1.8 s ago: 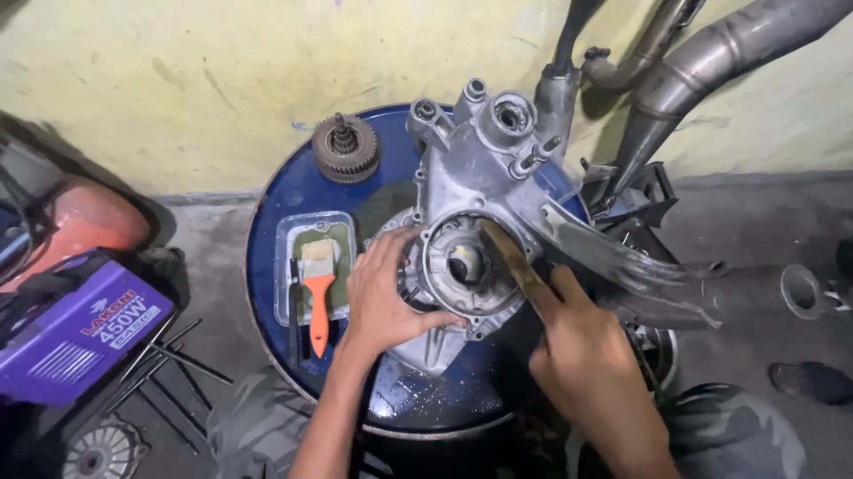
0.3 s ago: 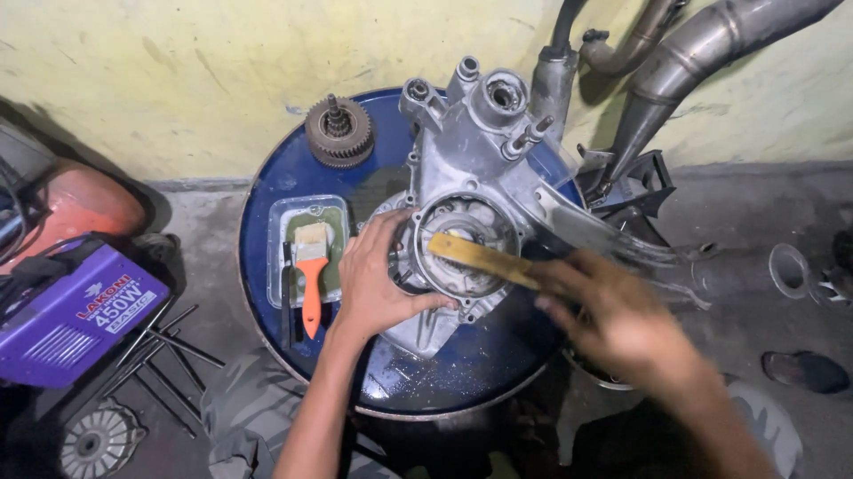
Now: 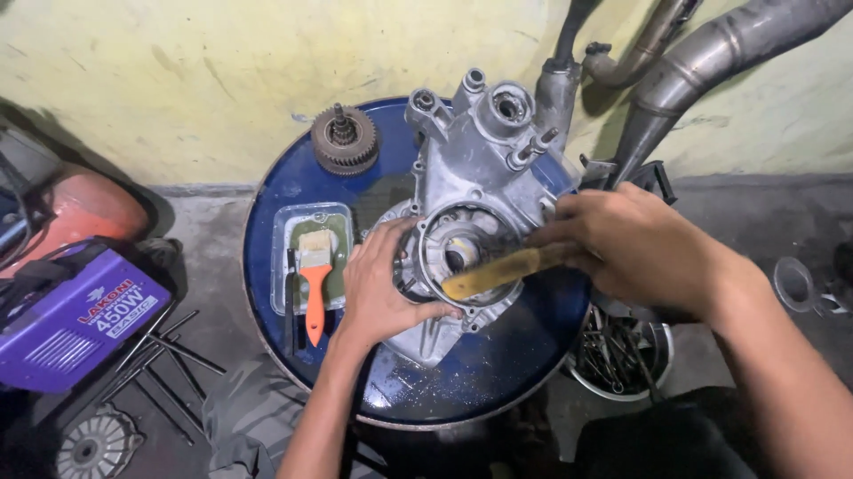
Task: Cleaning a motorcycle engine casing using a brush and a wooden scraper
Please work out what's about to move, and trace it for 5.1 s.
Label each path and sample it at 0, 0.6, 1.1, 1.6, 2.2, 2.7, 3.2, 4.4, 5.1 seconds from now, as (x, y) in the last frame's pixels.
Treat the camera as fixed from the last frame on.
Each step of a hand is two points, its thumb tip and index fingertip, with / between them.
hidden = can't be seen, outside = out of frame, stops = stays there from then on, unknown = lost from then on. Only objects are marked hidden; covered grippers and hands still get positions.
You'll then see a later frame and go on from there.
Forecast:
wooden-handled wire brush: (517, 265) (508, 224) (507, 253) (499, 278) (504, 277) (488, 270) (520, 282) (510, 267) (489, 277)
right hand: (583, 255)/(531, 240) (527, 200)/(534, 199) (532, 268)/(523, 232) (520, 316)/(494, 270) (536, 316)/(511, 274) (512, 308)/(494, 264) (563, 318)/(520, 277) (516, 295)/(511, 287) (499, 299)/(483, 290)

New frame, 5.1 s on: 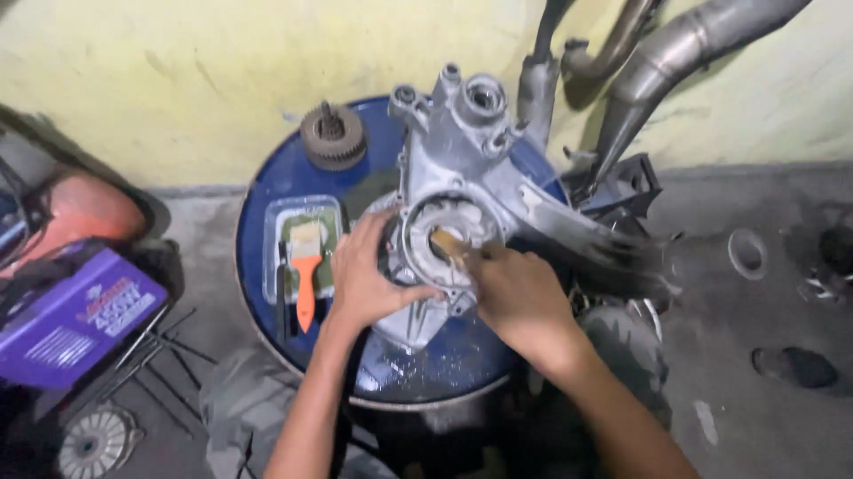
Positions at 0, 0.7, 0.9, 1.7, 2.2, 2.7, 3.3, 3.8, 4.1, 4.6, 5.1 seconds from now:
wooden-handled wire brush: (469, 261) (482, 264) (463, 259) (488, 244) (495, 200) (507, 195) (515, 259) (484, 286) (469, 256) (444, 284) (437, 275)
left hand: (445, 299)/(401, 212) (443, 298)/(398, 210) (442, 298)/(399, 209) (443, 297)/(402, 210) (446, 294)/(402, 207) (445, 296)/(401, 208) (439, 293)/(401, 208) (439, 296)/(401, 209) (438, 294)/(400, 209) (407, 261)/(400, 206) (408, 254)/(402, 208)
right hand: (478, 281)/(465, 274) (502, 292)/(503, 295) (472, 282)/(458, 279) (517, 267)/(508, 265) (528, 171)/(546, 149) (547, 160)/(572, 147) (578, 261)/(595, 258) (529, 320)/(503, 279) (503, 302)/(495, 262) (455, 343)/(466, 295) (431, 345)/(440, 275)

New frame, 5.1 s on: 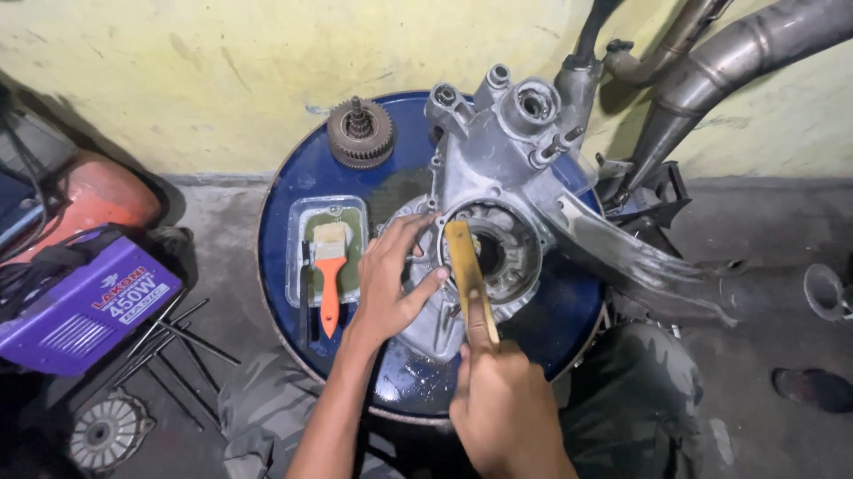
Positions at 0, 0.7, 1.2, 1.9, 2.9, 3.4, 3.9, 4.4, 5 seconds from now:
wooden-handled wire brush: (473, 289) (466, 279) (530, 252) (548, 297) (328, 223) (452, 231) (524, 291) (531, 295) (496, 290)
left hand: (448, 267)/(439, 216) (424, 254)/(436, 216) (436, 259)/(436, 223) (445, 257)/(436, 218) (435, 263)/(426, 235) (441, 268)/(426, 226) (442, 267)/(434, 217) (436, 253)/(430, 224) (440, 254)/(432, 226)
right hand: (466, 362)/(476, 288) (454, 347)/(457, 347) (549, 280)/(542, 256) (587, 350)/(573, 296) (359, 233)/(358, 237) (497, 288)/(481, 235) (567, 340)/(563, 308) (575, 331)/(555, 300) (518, 341)/(514, 312)

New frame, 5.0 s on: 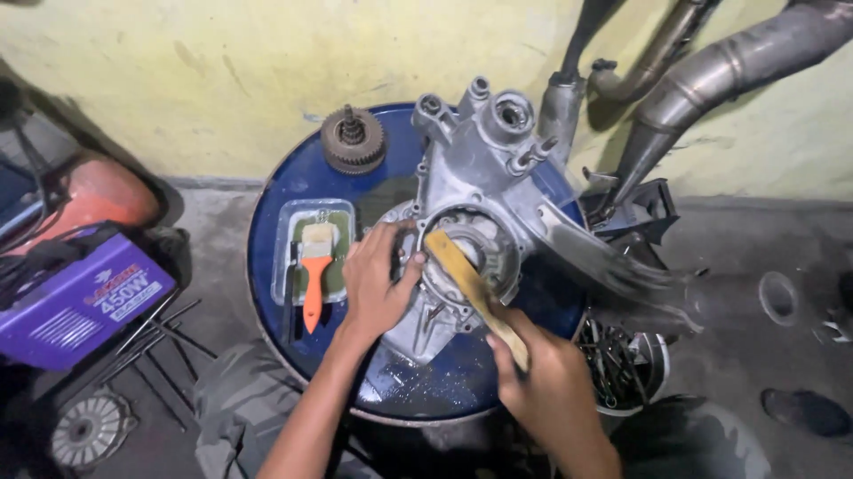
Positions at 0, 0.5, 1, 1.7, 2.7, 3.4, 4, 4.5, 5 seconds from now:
wooden-handled wire brush: (473, 290) (483, 246) (510, 269) (519, 325) (518, 282) (476, 285) (532, 279) (489, 237) (453, 206)
right hand: (493, 341)/(490, 312) (489, 274)/(486, 256) (508, 316)/(515, 262) (530, 384)/(525, 316) (552, 327)/(555, 329) (500, 356)/(484, 293) (561, 351)/(538, 283) (474, 233)/(475, 234) (436, 198)/(433, 186)

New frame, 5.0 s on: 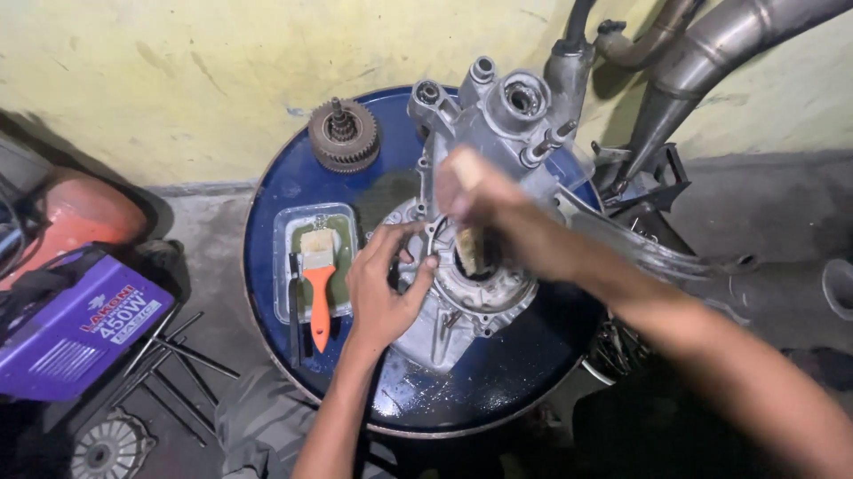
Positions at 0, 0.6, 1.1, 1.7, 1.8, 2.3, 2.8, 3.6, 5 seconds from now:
wooden-handled wire brush: (467, 213) (492, 195) (486, 223) (502, 173) (483, 213) (482, 204) (491, 141) (454, 193) (544, 291)
right hand: (448, 207)/(441, 191) (465, 118)/(464, 113) (448, 151)/(445, 145) (527, 67)/(512, 59) (430, 140)/(440, 119) (432, 125)/(437, 136) (489, 61)/(486, 72) (400, 166)/(416, 139) (551, 322)/(569, 311)

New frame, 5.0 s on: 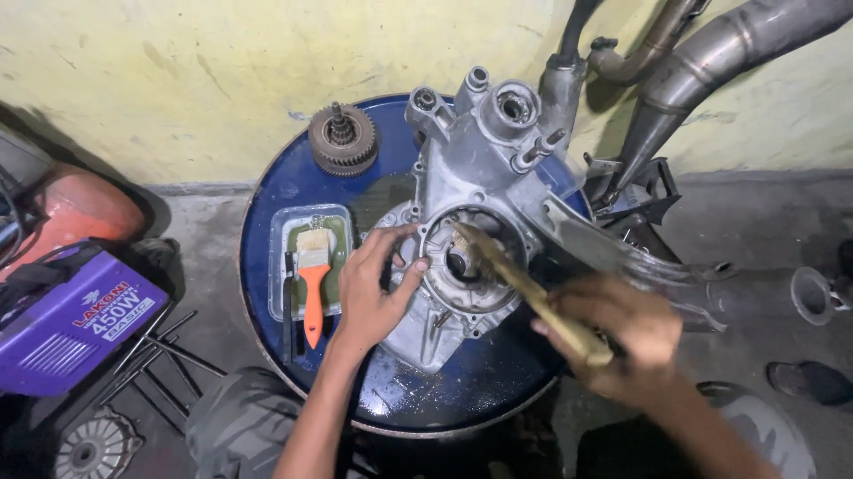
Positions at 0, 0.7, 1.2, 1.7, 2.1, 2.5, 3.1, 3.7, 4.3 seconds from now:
wooden-handled wire brush: (530, 293) (509, 264) (371, 243) (311, 232) (306, 233) (305, 230) (538, 276) (509, 280) (536, 306)
left hand: (425, 260)/(419, 228) (424, 257)/(418, 231) (422, 261)/(391, 285) (425, 260)/(401, 258) (420, 257)/(399, 245) (418, 260)/(400, 237) (427, 260)/(416, 236) stops
right hand: (537, 323)/(554, 312) (575, 326)/(530, 272) (470, 273)/(379, 245) (357, 222)/(342, 229) (339, 217)/(331, 231) (333, 217)/(327, 230) (575, 307)/(557, 281) (559, 317)/(531, 297) (593, 338)/(561, 321)

